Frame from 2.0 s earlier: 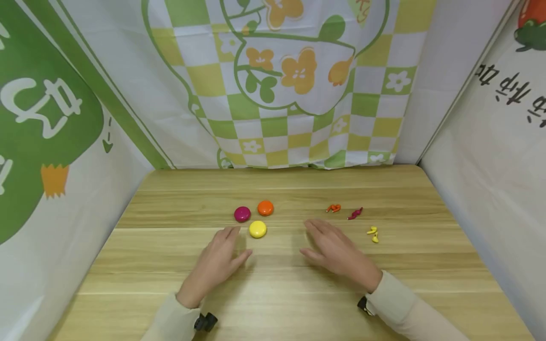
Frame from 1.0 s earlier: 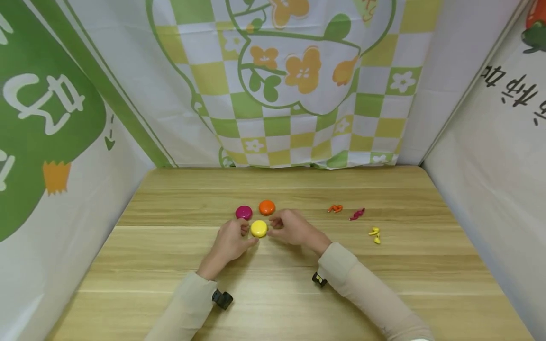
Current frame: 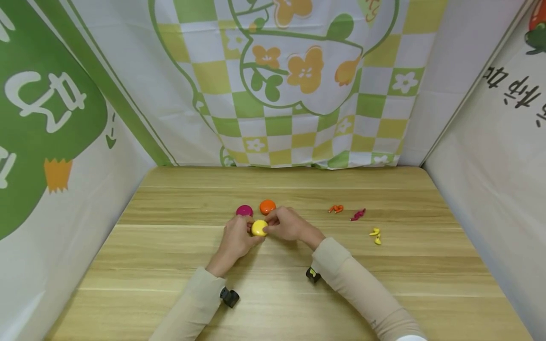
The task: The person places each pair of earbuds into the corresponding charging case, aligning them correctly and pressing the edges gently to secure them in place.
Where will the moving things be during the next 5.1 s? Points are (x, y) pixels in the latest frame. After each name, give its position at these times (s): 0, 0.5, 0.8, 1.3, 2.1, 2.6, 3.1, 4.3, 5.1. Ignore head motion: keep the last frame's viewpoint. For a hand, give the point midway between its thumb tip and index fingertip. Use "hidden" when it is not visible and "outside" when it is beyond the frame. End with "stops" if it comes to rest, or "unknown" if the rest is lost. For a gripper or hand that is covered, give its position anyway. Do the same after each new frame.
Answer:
yellow charging case: (259, 228) (266, 233) (271, 229) (273, 215) (279, 219) (285, 228) (288, 230) stops
left hand: (254, 229) (261, 234) (262, 229) (269, 219) (270, 219) (276, 227) (279, 229) stops
right hand: (257, 225) (260, 228) (264, 224) (270, 212) (276, 223) (282, 223) (283, 225) (284, 220) (312, 218)

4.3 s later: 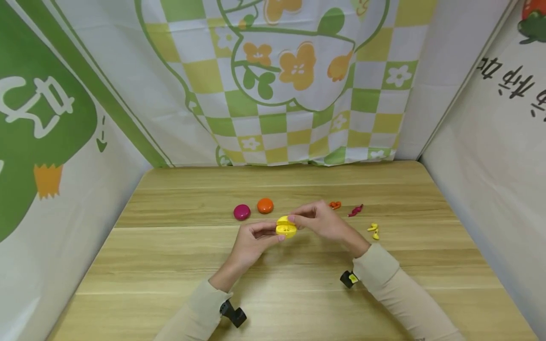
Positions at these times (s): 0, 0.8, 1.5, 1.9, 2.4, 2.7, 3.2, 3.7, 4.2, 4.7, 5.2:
yellow earbud: (373, 227) (373, 227) (373, 227) (373, 227) (373, 227) (371, 229) (371, 230) (367, 227) (361, 221) (352, 213) (342, 206)
right hand: (280, 218) (308, 216) (355, 223) (363, 220) (363, 225) (365, 225) (364, 222) (358, 221) (350, 215) (343, 206) (333, 204)

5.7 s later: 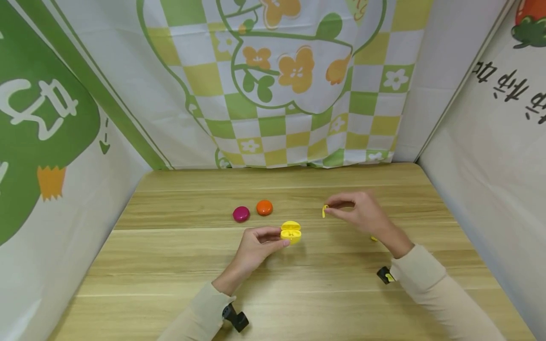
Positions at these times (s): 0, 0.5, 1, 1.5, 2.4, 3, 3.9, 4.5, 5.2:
yellow earbud: (324, 210) (308, 219) (301, 224) (297, 228) (295, 231) (294, 234) stops
right hand: (317, 209) (303, 218) (295, 224) (290, 227) (289, 232) (290, 233) (346, 224) (365, 235) (365, 234)

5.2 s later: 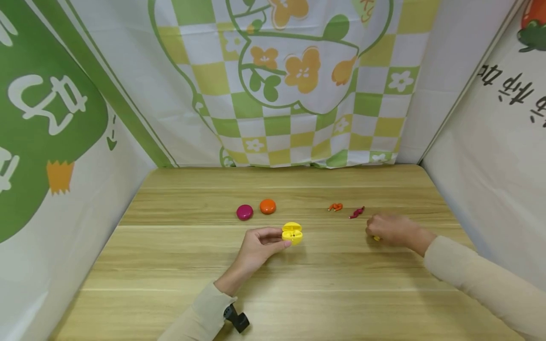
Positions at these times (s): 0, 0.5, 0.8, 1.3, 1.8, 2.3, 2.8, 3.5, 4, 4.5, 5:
yellow charging case: (292, 234) (293, 235) (294, 235) (294, 234) (294, 231) (293, 229) (296, 228) (300, 227) stops
yellow earbud: (297, 234) (298, 235) (299, 235) (299, 234) (299, 231) (299, 230) (301, 228) stops
yellow earbud: (376, 238) (374, 238) (368, 235) (359, 224) (348, 213) (331, 213) (314, 213) (297, 216) (295, 220) (296, 222) (295, 225)
left hand: (281, 236) (282, 237) (283, 237) (283, 236) (282, 234) (282, 232) (285, 231) (288, 228) stops
right hand: (368, 234) (366, 237) (361, 234) (348, 225) (338, 215) (321, 216) (304, 216) (289, 218) (289, 219) (290, 221) (293, 211)

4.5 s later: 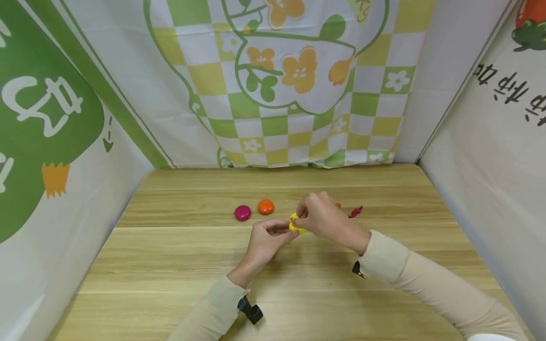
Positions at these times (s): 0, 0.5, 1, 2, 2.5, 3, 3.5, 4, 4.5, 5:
left hand: (287, 227) (286, 227) (286, 228) (288, 229) (287, 228) (286, 228) (286, 224) (287, 220) (287, 221) (277, 219)
right hand: (287, 221) (291, 211) (294, 210) (291, 218) (292, 221) (293, 227) (295, 223) (295, 219) stops

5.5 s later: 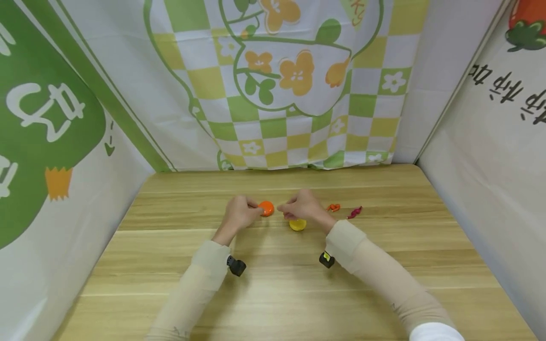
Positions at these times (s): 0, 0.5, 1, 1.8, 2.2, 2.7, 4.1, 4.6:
orange charging case: (266, 208) (266, 208) (266, 208) (268, 193) (277, 203) (287, 227) (296, 247) (296, 247)
left hand: (255, 209) (253, 210) (253, 209) (260, 194) (269, 204) (280, 228) (287, 245) (288, 246)
right hand: (274, 209) (267, 206) (264, 207) (266, 194) (275, 204) (285, 228) (292, 242) (292, 243)

